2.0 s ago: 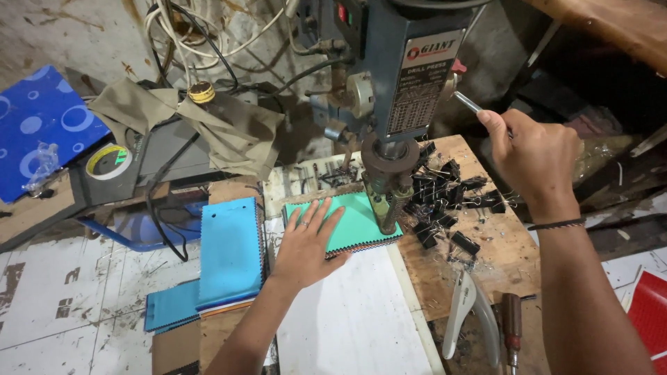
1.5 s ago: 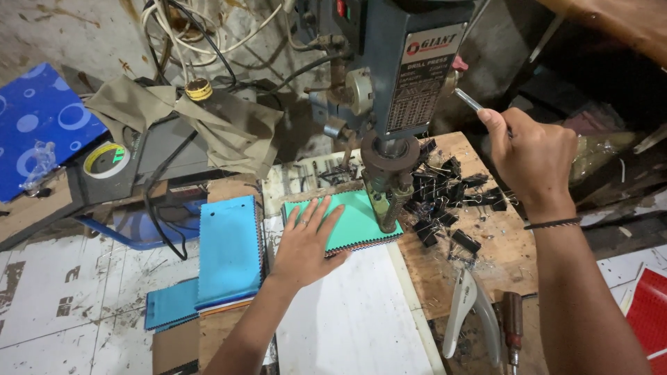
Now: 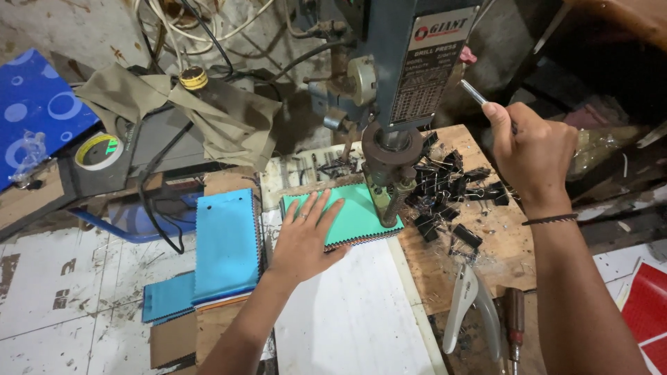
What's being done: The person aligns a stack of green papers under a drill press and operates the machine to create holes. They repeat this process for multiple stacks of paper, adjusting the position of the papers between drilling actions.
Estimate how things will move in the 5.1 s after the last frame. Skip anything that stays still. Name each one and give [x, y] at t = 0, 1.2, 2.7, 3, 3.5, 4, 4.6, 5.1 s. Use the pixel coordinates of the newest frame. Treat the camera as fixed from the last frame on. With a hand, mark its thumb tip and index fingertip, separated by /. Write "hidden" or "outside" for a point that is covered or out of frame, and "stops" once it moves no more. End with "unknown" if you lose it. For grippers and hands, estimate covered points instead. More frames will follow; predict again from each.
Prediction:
right hand: [492, 104]/[512, 142] [489, 106]/[506, 141] [487, 107]/[503, 146] [487, 108]/[502, 147] [486, 108]/[497, 143] [485, 109]/[493, 143] [484, 110]/[492, 144] [481, 110]/[480, 135]

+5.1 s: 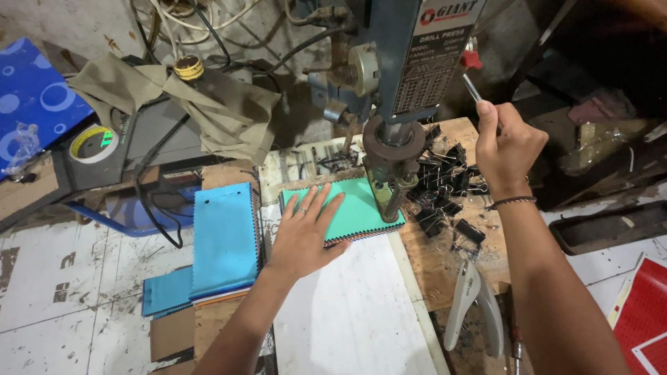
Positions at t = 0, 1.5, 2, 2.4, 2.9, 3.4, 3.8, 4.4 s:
right hand: [486, 102]/[484, 127] [502, 101]/[473, 124] [509, 95]/[476, 118] [506, 97]/[476, 117] [504, 93]/[471, 118] [501, 91]/[469, 119] [497, 91]/[467, 119] [495, 90]/[468, 122]

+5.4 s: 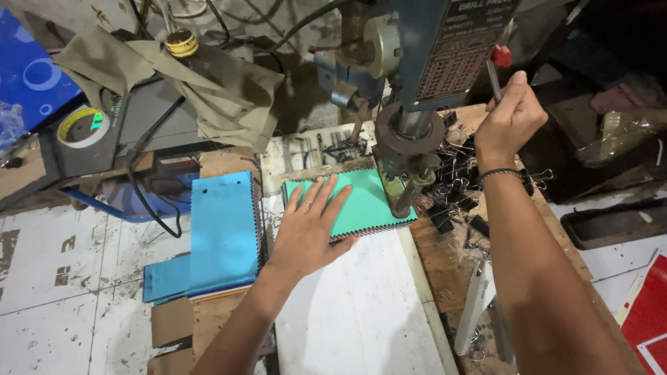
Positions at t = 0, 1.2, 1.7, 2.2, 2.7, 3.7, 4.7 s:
stack of green sheets with zigzag edges: [350, 205] [350, 206] [348, 206] [345, 205] [333, 198] [338, 199] [355, 366]
drill press feed handle with red knobs: [493, 78] [528, 58] [517, 30] outside [511, 82] stops
screwdriver with brown handle: hidden [542, 351] [542, 351] [542, 351] [542, 351] [560, 345] [427, 337]
left hand: [356, 239]/[350, 187] [358, 237]/[348, 187] [358, 237]/[350, 186] [332, 246]/[332, 202] [340, 269]/[340, 228] [309, 244]/[321, 214] [389, 314]/[348, 286]
right hand: [522, 74]/[488, 107] [618, 35]/[595, 97] outside [487, 41]/[513, 4] [470, 286]/[469, 263] [525, 333]/[523, 310] [409, 305]/[433, 253]

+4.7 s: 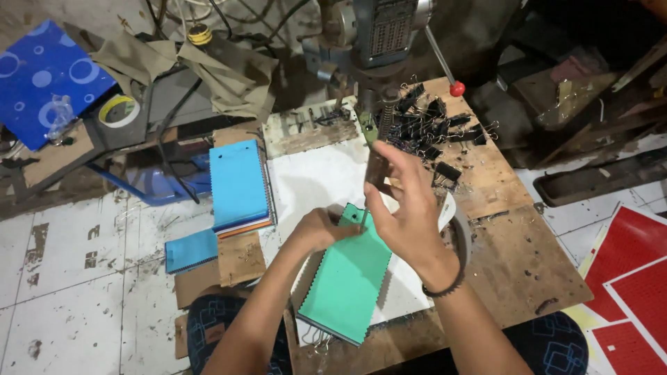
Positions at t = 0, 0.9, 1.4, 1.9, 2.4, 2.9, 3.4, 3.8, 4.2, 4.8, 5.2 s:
stack of green sheets with zigzag edges: [347, 274] [348, 277] [348, 278] [344, 279] [351, 283] [352, 284] [351, 282] [355, 270] [355, 235] stops
screwdriver with brown handle: [374, 182] [374, 191] [363, 208] [355, 210] [461, 238] [453, 249] [446, 259] [442, 266] stops
left hand: [369, 227]/[340, 221] [356, 219]/[340, 207] [355, 220]/[342, 211] [351, 220]/[342, 212] [349, 228]/[339, 216] [353, 230]/[339, 214] [355, 227]/[341, 209] [358, 276]/[332, 260] [325, 247]/[313, 222] [305, 258]/[301, 242] [335, 296]/[321, 267]
right hand: [372, 189]/[380, 142] [374, 199]/[387, 171] [358, 219]/[358, 201] [350, 217]/[351, 200] [450, 216]/[449, 177] [438, 249]/[433, 223] [358, 221]/[355, 217] [363, 212]/[364, 217] [378, 193]/[387, 197] [379, 191]/[393, 186] [380, 191]/[392, 188]

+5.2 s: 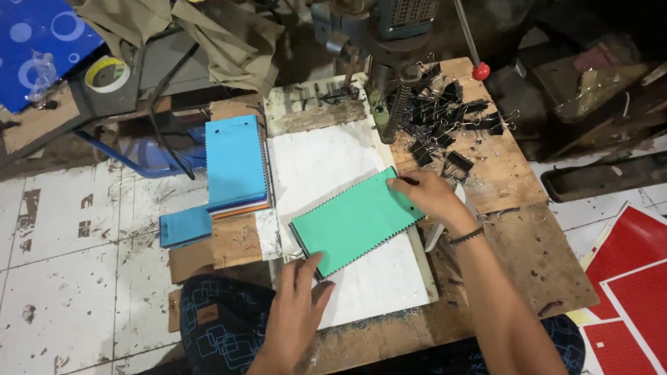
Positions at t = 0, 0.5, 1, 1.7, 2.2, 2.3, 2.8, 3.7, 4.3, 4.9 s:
stack of green sheets with zigzag edges: [357, 222] [355, 178] [341, 145] [342, 142] stops
left hand: [334, 286]/[321, 255] [311, 216]/[309, 188] [306, 185]/[298, 156] [312, 177]/[300, 149] [309, 167]/[300, 150] [307, 166]/[299, 151] [359, 171]/[342, 135] [354, 174]/[352, 125] [358, 174]/[364, 127] [359, 173]/[363, 130]
right hand: [388, 179]/[400, 175] [399, 155]/[406, 155] [389, 125]/[385, 125] [402, 140]/[399, 133] [394, 143]/[395, 137] [394, 145]/[395, 137] [396, 144]/[398, 136] [396, 144]/[398, 136] [395, 142]/[398, 135] outside

